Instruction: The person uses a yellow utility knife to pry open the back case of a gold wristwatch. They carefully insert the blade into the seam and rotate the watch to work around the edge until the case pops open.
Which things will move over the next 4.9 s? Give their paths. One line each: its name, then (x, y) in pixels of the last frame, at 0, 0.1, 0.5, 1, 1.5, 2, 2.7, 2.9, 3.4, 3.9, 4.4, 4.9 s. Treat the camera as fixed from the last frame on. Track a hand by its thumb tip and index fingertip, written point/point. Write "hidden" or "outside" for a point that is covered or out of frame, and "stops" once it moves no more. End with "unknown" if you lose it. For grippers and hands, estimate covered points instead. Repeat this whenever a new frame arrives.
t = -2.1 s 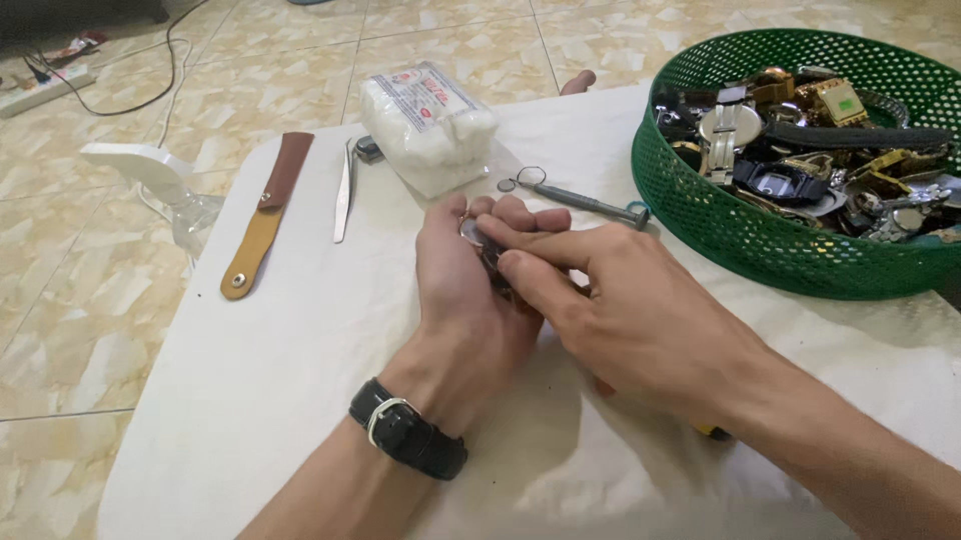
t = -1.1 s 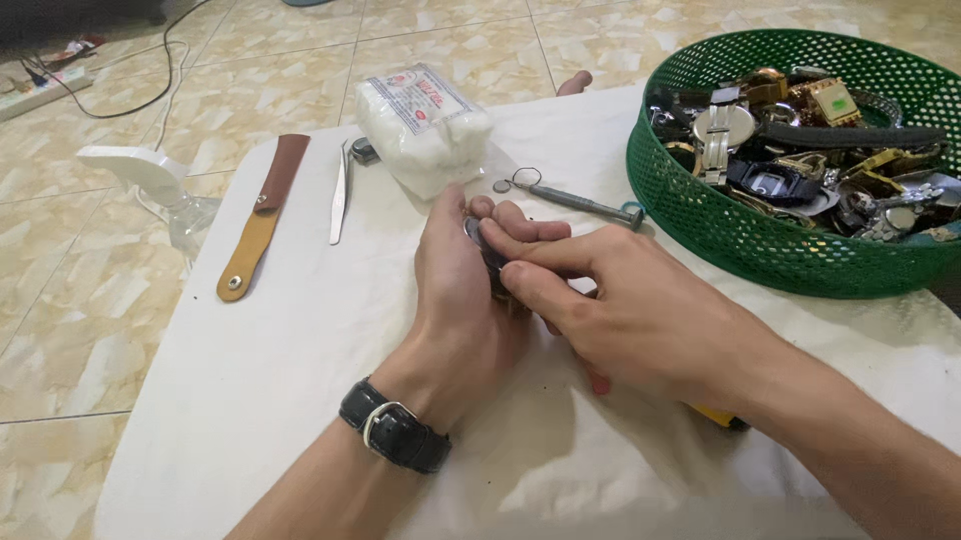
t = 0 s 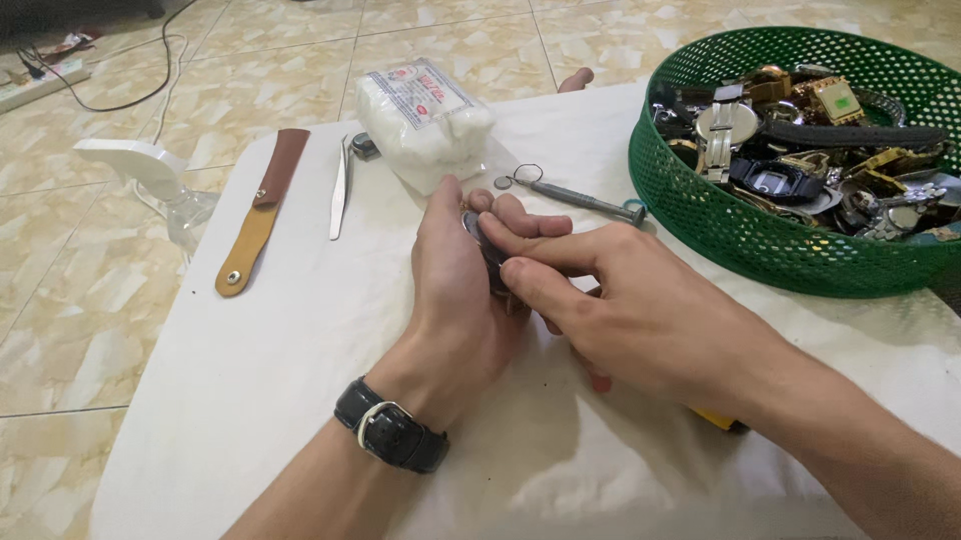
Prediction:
yellow utility knife: (703, 413) (701, 411) (706, 412) (696, 409) (685, 400) (643, 359) (632, 352) (632, 353) (628, 357) (631, 364) (644, 372) (627, 361)
left hand: (455, 185)/(487, 211) (453, 181)/(486, 212) (449, 179)/(489, 209) (448, 174)/(497, 209) (444, 166)/(497, 210) (447, 156)/(506, 210) (464, 161)/(531, 231) (462, 162)/(528, 236) (466, 170)/(520, 237) (472, 180)/(518, 242) (468, 184)/(513, 241) (462, 184)/(507, 238)
right hand: (510, 270)/(471, 266) (511, 268)/(470, 262) (507, 269)/(472, 235) (508, 266)/(469, 256) (514, 264)/(467, 230) (507, 262)/(551, 342) (499, 257)/(523, 336) (497, 258)/(493, 325) (493, 263)/(498, 331) (495, 269)/(523, 350) (489, 268)/(487, 329) (482, 261)/(474, 327)

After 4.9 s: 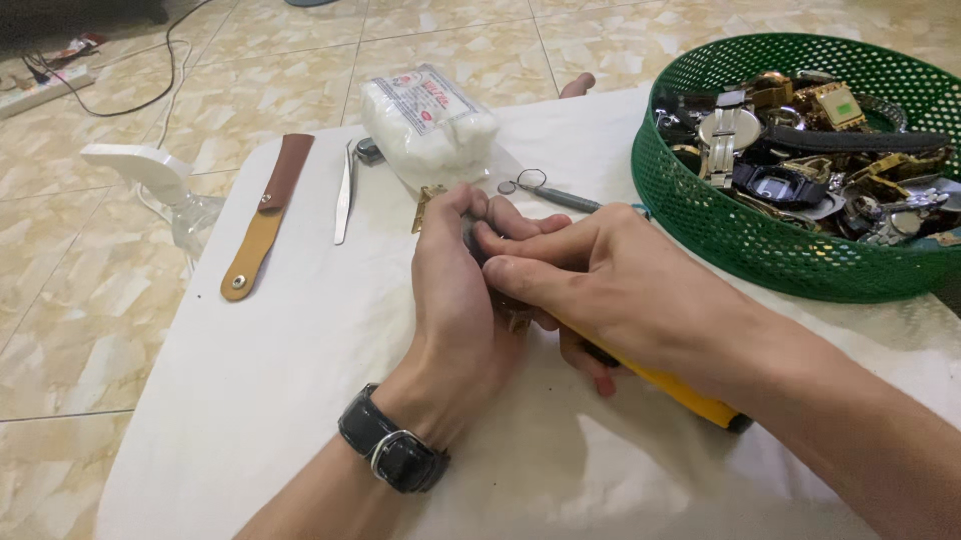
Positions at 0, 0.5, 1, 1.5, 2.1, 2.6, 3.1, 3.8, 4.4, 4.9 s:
gold wristwatch: (476, 245) (483, 234) (498, 241) stops
yellow utility knife: (632, 364) (647, 367) (774, 370) (765, 370) (764, 381) (756, 385) (755, 384) (755, 381) (765, 385) (772, 381)
left hand: (468, 188)/(512, 242) (463, 177)/(481, 217) (498, 200)/(523, 228) (504, 213)/(529, 240) (495, 207)/(522, 244) (495, 222)/(513, 244) (491, 226)/(505, 245) (490, 228)/(511, 242) (491, 222)/(510, 248) (492, 199)/(531, 244)
right hand: (487, 264)/(479, 330) (505, 287)/(546, 302) (580, 299)/(555, 280) (558, 298)/(542, 280) (559, 312)/(537, 291) (563, 307)/(541, 290) (558, 309)/(544, 299) (563, 300)/(541, 291) (564, 312)/(545, 305) (564, 310)/(544, 298)

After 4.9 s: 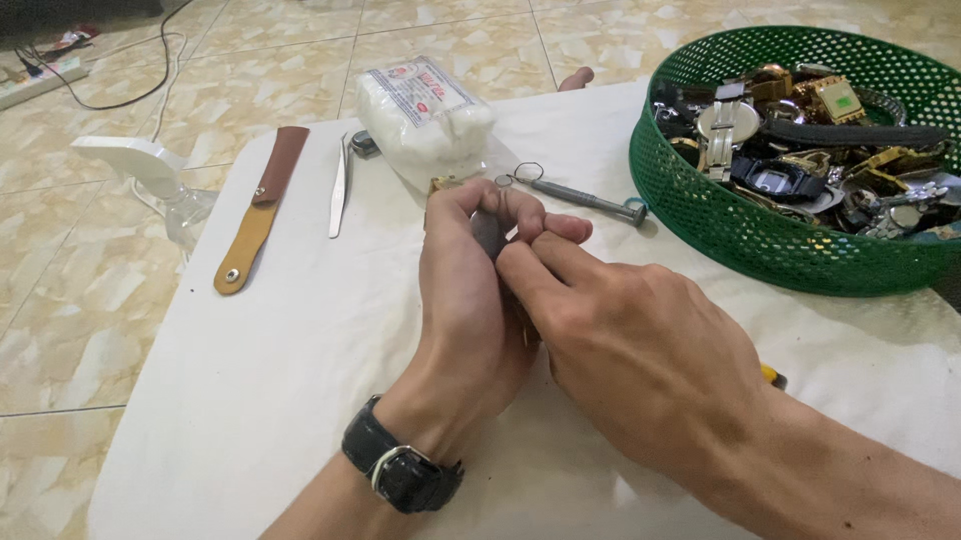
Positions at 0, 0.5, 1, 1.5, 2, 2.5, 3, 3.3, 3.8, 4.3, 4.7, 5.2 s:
gold wristwatch: (486, 233) (478, 229) (478, 227) (500, 230) (533, 210) (548, 189) (540, 192) (562, 194) (566, 189) (552, 204) (551, 202) (546, 182)
yellow utility knife: (770, 375) (754, 385) (754, 382) (695, 344) (671, 291) (651, 286) (641, 298) (644, 301) (637, 298) (633, 283) (650, 291) (646, 289)
left hand: (487, 191)/(527, 237) (477, 204)/(517, 235) (478, 207)/(515, 232) (473, 173)/(508, 205) (498, 183)/(532, 178) (524, 200)/(518, 175) (571, 216)/(519, 202) (612, 253)/(541, 204) (597, 218)/(553, 216) (575, 220)/(511, 182) (591, 226)/(499, 219) (538, 208)/(495, 155)
right hand: (561, 304)/(540, 292) (556, 304)/(530, 283) (555, 299)/(536, 291) (525, 256)/(583, 316) (540, 231)/(582, 242) (566, 199)/(568, 227) (563, 203)/(583, 251) (568, 196)/(585, 230) (579, 178)/(555, 223) (561, 210)/(531, 191) (586, 192)/(574, 236) (587, 175)/(572, 239)

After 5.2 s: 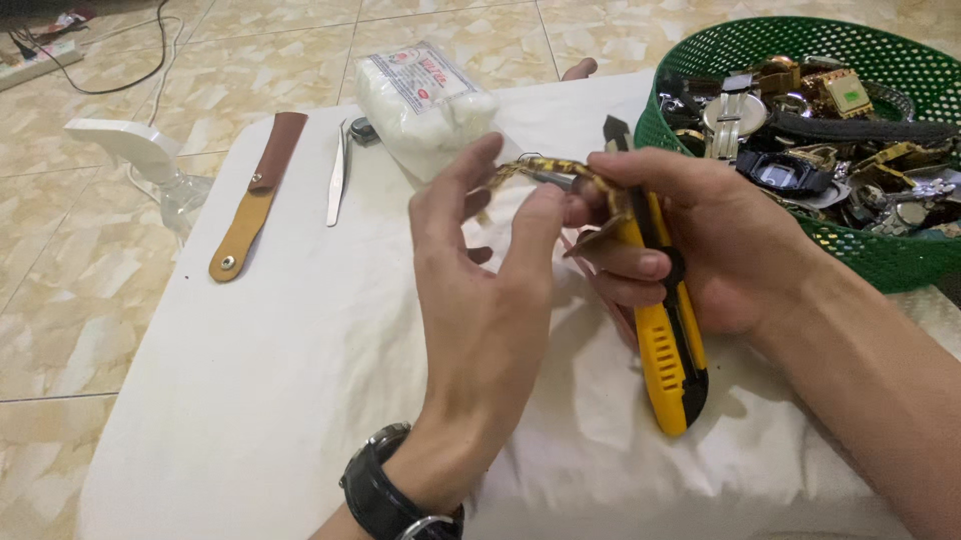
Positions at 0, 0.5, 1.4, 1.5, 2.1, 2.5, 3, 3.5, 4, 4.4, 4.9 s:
gold wristwatch: (553, 168) (572, 178) (583, 176) (586, 175) (588, 169) (580, 168) (581, 194) (522, 169) (505, 178) (514, 188) (515, 181)
yellow utility knife: (653, 280) (656, 284) (656, 284) (657, 285) (661, 279) (659, 276) (652, 276) (646, 283) (669, 298) (670, 295) (663, 307)
left hand: (545, 194)/(500, 140) (555, 194)/(543, 177) (563, 190)/(533, 189) (567, 195)/(528, 190) (561, 193)/(552, 173) (554, 182)/(552, 162) (565, 181)/(554, 154) (525, 178)/(558, 189) (479, 178)/(533, 178) (476, 173)/(525, 190) (473, 171)/(540, 180)
right hand: (594, 162)/(578, 227) (603, 159)/(616, 200) (623, 165)/(607, 202) (623, 159)/(612, 200) (622, 157)/(615, 207) (617, 151)/(579, 201) (589, 171)/(599, 205) (581, 181)/(547, 218) (591, 205)/(564, 261) (576, 189)/(581, 235) (555, 215)/(554, 222)

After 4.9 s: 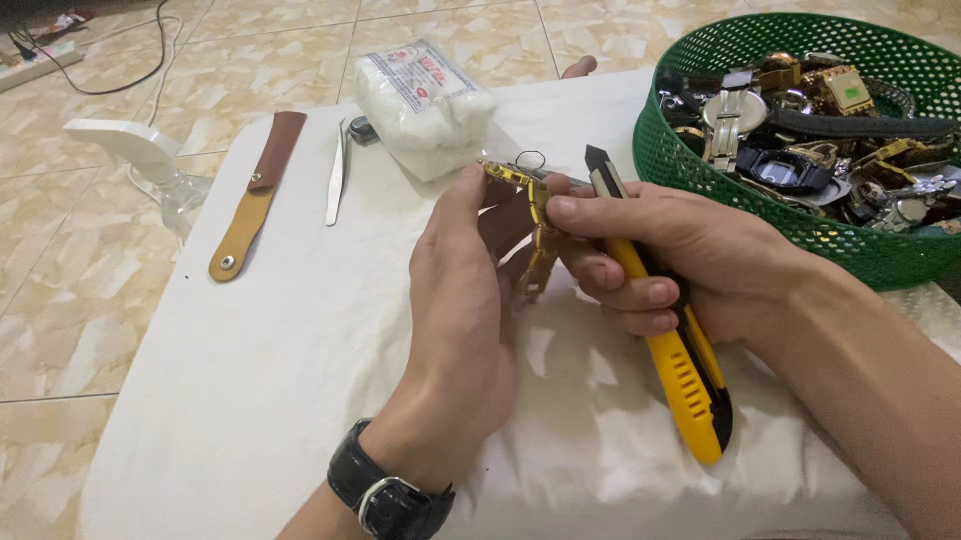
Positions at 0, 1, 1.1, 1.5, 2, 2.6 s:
gold wristwatch: (514, 179) (514, 187) (514, 187) (504, 194) (519, 198) (506, 182)
left hand: (471, 169)/(538, 178) (490, 170)/(527, 190) (493, 172)/(527, 191) (482, 178)/(539, 194) (480, 168)/(521, 187) (474, 123)/(520, 177)
right hand: (554, 213)/(553, 219) (547, 222)/(574, 250) (549, 222)/(557, 236) (536, 232)/(570, 261) (557, 220)/(566, 234) (525, 233)/(589, 284)

